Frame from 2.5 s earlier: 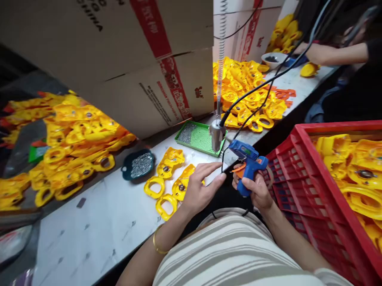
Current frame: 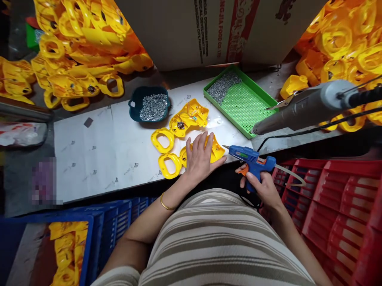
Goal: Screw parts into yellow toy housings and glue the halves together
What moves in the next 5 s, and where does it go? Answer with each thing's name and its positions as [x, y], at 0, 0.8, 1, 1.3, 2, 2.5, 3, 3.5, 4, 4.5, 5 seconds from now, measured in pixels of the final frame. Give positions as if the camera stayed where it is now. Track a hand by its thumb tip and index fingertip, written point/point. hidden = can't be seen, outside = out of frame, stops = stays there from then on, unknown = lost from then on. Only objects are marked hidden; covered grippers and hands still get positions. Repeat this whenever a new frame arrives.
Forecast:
blue hot glue gun: [253, 162] [248, 159] [248, 159] [249, 159] [249, 158] [250, 150] [233, 130] [230, 124] stops
right hand: [246, 173]/[240, 171] [242, 172]/[239, 173] [242, 171]/[240, 173] [242, 171]/[242, 176] [243, 171]/[244, 174] [245, 164]/[238, 165] [225, 142]/[225, 137] [223, 135]/[223, 137] [222, 136]/[222, 137] [222, 135]/[226, 141] [223, 136]/[228, 142]

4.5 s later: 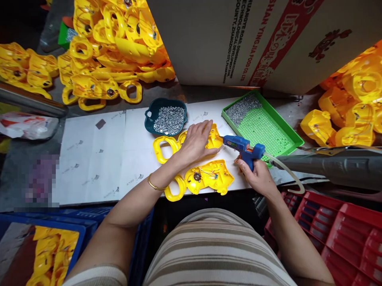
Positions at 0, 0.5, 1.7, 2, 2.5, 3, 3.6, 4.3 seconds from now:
blue hot glue gun: [245, 149] [246, 150] [248, 152] [284, 201] [339, 188] [333, 182] [327, 176] [327, 176]
yellow toy housing half: [202, 178] [202, 178] [202, 178] [202, 178] [202, 178] [202, 178] [202, 178] [195, 182]
left hand: [218, 148]/[214, 122] [219, 148]/[214, 122] [217, 148]/[212, 122] [215, 147]/[211, 121] [216, 142]/[209, 116] [207, 161]/[200, 132] [205, 182]/[193, 158] [205, 187]/[193, 164]
right hand: [238, 161]/[239, 165] [239, 162]/[242, 168] [236, 166]/[233, 166] [267, 202]/[265, 194] [328, 194]/[322, 198] unknown

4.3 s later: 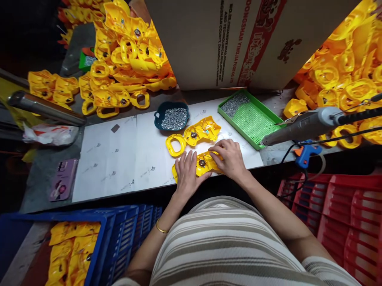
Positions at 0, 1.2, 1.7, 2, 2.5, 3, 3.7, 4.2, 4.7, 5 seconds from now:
yellow toy housing half: [202, 164] [204, 164] [209, 158] [210, 161] [210, 161] [208, 163] [207, 165] [205, 166] [204, 171] [203, 174]
left hand: [210, 172]/[198, 152] [206, 155]/[205, 152] [217, 155]/[216, 150] [219, 156]/[218, 156] [221, 158]/[220, 158] [226, 157]/[226, 156] [225, 158]/[225, 160] [225, 159]/[225, 161] [221, 166]/[221, 166] [222, 166]/[225, 156]
right hand: [212, 154]/[210, 151] [211, 158]/[203, 152] [218, 155]/[216, 153] [224, 155]/[220, 154] [229, 156]/[227, 156] [230, 154]/[229, 156] [234, 160]/[228, 156] [231, 160]/[227, 156] [223, 163]/[222, 163] [222, 165]/[221, 164]

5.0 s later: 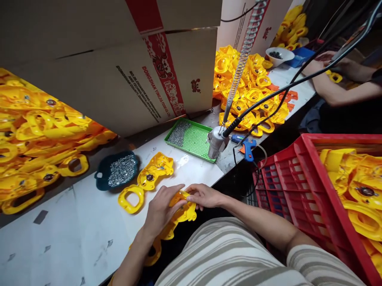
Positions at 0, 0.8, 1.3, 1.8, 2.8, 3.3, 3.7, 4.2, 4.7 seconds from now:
yellow toy housing half: [171, 218] [174, 204] stops
left hand: [184, 199]/[182, 189] [174, 188]/[176, 181] [145, 186]/[143, 181] [146, 181]/[139, 174] [151, 173]/[147, 167] [157, 169]/[159, 168] [161, 168]/[163, 167] [164, 167]/[165, 166] [169, 168]/[170, 169]
right hand: [184, 200]/[184, 197] [233, 158]/[228, 151] [186, 210]/[201, 216] [166, 160]/[164, 162] [155, 160]/[154, 161] [159, 166]/[154, 163] [164, 163]/[156, 163] [165, 164]/[161, 165] [181, 163]/[179, 161]

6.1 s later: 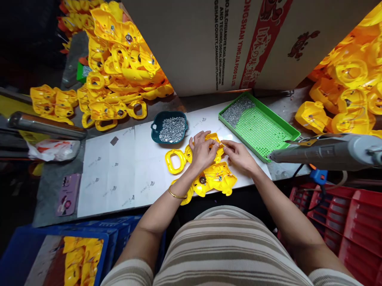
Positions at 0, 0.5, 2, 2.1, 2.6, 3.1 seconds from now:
yellow toy housing half: [208, 180] [208, 180] [208, 180] [208, 180] [206, 190] [202, 190]
yellow toy housing half: [198, 152] [193, 150] [199, 216] [199, 212] [207, 180] [205, 179]
left hand: [218, 144]/[217, 147] [210, 142]/[211, 143] [209, 214]/[211, 192] [209, 211]/[209, 193] [218, 185]/[211, 177] [220, 180]/[220, 161]
right hand: [222, 147]/[218, 144] [209, 140]/[212, 141] [214, 213]/[208, 201] [217, 211]/[212, 197] [229, 173]/[226, 166] [228, 170]/[222, 168]

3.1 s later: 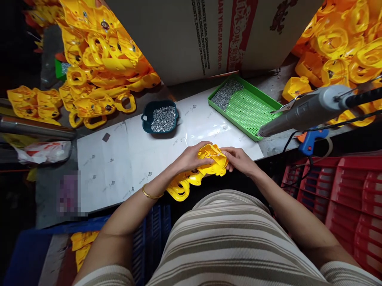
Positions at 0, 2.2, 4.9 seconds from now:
left hand: [214, 161]/[213, 145] [246, 71]/[244, 66] unknown
right hand: [221, 151]/[216, 152] [230, 158]/[223, 158] unknown

